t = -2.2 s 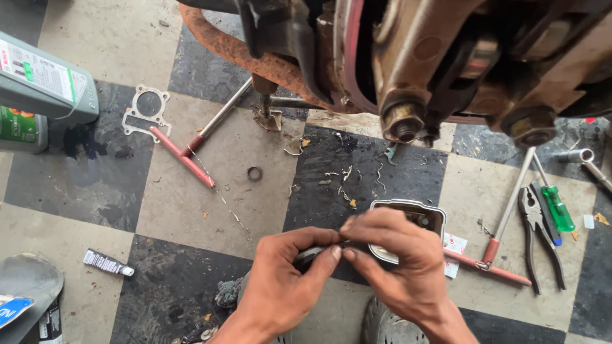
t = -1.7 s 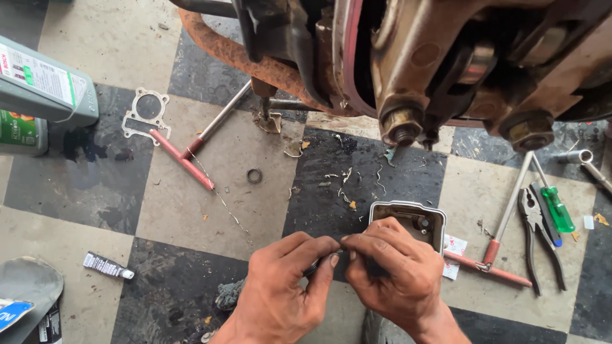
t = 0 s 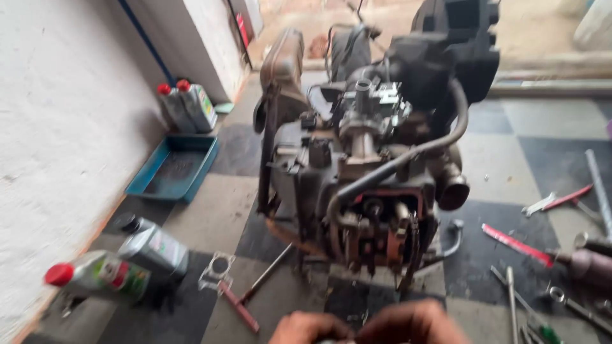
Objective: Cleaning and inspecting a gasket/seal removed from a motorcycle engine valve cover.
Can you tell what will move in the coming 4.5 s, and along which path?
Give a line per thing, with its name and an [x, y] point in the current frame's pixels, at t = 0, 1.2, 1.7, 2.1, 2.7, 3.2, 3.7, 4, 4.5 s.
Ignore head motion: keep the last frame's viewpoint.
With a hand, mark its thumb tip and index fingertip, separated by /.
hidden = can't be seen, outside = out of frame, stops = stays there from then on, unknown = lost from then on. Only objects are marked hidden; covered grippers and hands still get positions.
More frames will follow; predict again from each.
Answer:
black rubber valve cover gasket: [349, 339] [398, 256] [393, 270] [391, 267] [397, 251] [405, 258] [403, 267] [430, 249] [422, 246]
left hand: [347, 342]/[343, 336] [391, 250]/[390, 260] [396, 264]/[397, 260] [387, 255]/[389, 261] [387, 257]/[391, 254] [395, 258]/[402, 263] [392, 260]/[397, 255] [385, 257]/[394, 257] [375, 255]/[385, 254]
right hand: outside/[387, 324] [410, 267]/[395, 250] [429, 272]/[416, 262] [429, 271]/[401, 260] [410, 254]/[413, 240] [413, 257]/[416, 248] [404, 257]/[413, 250] [490, 221]/[479, 225] [588, 244]/[579, 234]

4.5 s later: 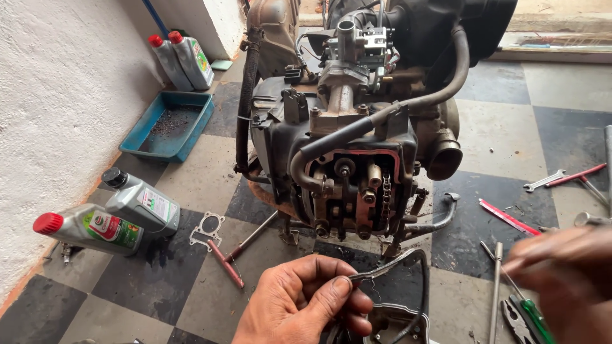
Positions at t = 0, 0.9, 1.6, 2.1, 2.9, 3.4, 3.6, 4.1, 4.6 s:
black rubber valve cover gasket: [394, 266] [370, 303] [377, 308] [376, 313] [376, 309] [366, 288] [375, 297] [370, 287] [372, 310]
left hand: [343, 279]/[355, 276] [359, 298]/[358, 297] [356, 303]/[363, 304] [359, 304]/[365, 311] [361, 298]/[366, 304] [337, 281]/[346, 289] [351, 291]/[353, 278] [355, 291]/[365, 291] [369, 310]/[358, 302]
right hand: [577, 254]/[566, 243] [383, 306]/[381, 291] [393, 318]/[382, 304] [403, 313]/[390, 311] [402, 311]/[390, 303] [407, 307]/[389, 277] [399, 304]/[395, 281] [381, 291]/[379, 269] [382, 311]/[381, 298]

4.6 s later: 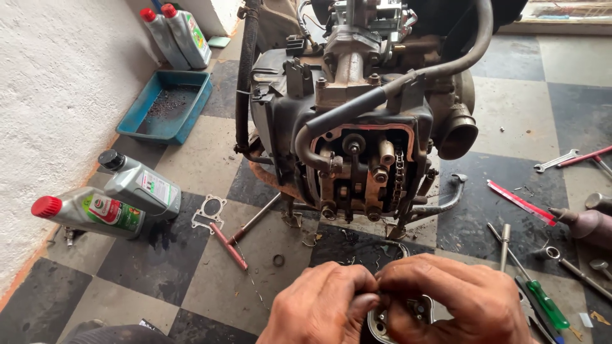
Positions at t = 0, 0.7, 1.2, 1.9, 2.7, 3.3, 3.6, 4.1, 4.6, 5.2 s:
black rubber valve cover gasket: [379, 291] [377, 293] [379, 300] [379, 284] [373, 292] [372, 286] [380, 279] [375, 282] [369, 274] [357, 284]
left hand: [376, 292]/[364, 284] [366, 289]/[363, 289] [364, 294]/[363, 293] [373, 298]/[370, 285] [360, 291]/[363, 295] [350, 290]/[351, 294] [346, 280]/[349, 285] [344, 282]/[345, 294] [329, 270]/[332, 288] [359, 298]/[362, 278]
right hand: [389, 293]/[388, 279] [389, 307]/[388, 295] [422, 305]/[403, 299] [393, 298]/[394, 291] [389, 305]/[379, 285] [421, 289]/[399, 272] [447, 279]/[431, 273] [408, 240]/[395, 243] [435, 266]/[405, 256] [377, 287]/[365, 274]

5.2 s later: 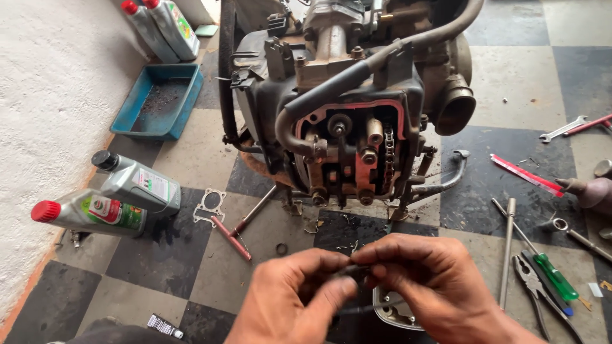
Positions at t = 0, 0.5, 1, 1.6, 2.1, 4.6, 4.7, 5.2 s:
black rubber valve cover gasket: [352, 274] [362, 278] [368, 276] [367, 278] [367, 273] [363, 258] [361, 243] [393, 282]
left hand: [353, 289]/[356, 268] [354, 293]/[361, 278] [353, 289]/[360, 272] [356, 289]/[363, 279] [357, 288]/[364, 276] [349, 273]/[351, 261] [339, 256]/[343, 250] [366, 287]/[369, 271]
right hand: [374, 275]/[361, 262] [379, 285]/[371, 267] [384, 286]/[374, 264] [390, 286]/[375, 269] [377, 279]/[374, 263] [405, 262]/[384, 250] [414, 255]/[385, 234] [409, 294]/[459, 275]

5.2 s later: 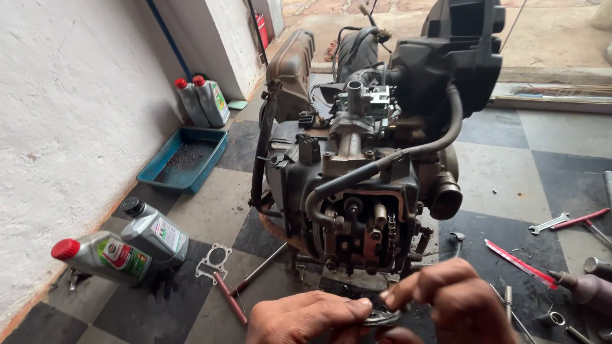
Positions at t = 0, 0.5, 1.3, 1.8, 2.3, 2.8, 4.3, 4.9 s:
black rubber valve cover gasket: [381, 317] [376, 333] [379, 342] outside outside outside outside outside
left hand: [359, 321]/[362, 307] [369, 338]/[374, 323] outside outside/[380, 343] outside/[364, 343] outside outside outside
right hand: [393, 328]/[431, 316] [439, 330]/[440, 332] [555, 330]/[567, 343] outside outside outside outside outside

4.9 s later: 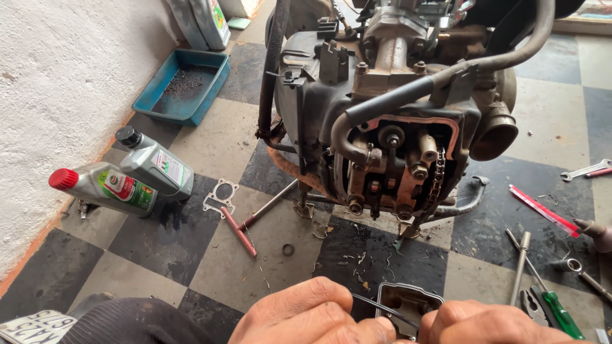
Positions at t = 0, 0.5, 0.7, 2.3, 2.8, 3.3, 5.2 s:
black rubber valve cover gasket: [387, 311] [379, 307] [372, 304] [396, 238] [424, 281] [430, 288] [350, 257]
left hand: [375, 342]/[379, 321] [351, 334]/[353, 331] [347, 330]/[345, 332] unknown
right hand: outside outside [514, 340]/outside [434, 334]/[451, 321] [439, 327]/[447, 312] [432, 309]/[459, 312] [519, 291]/[510, 267]

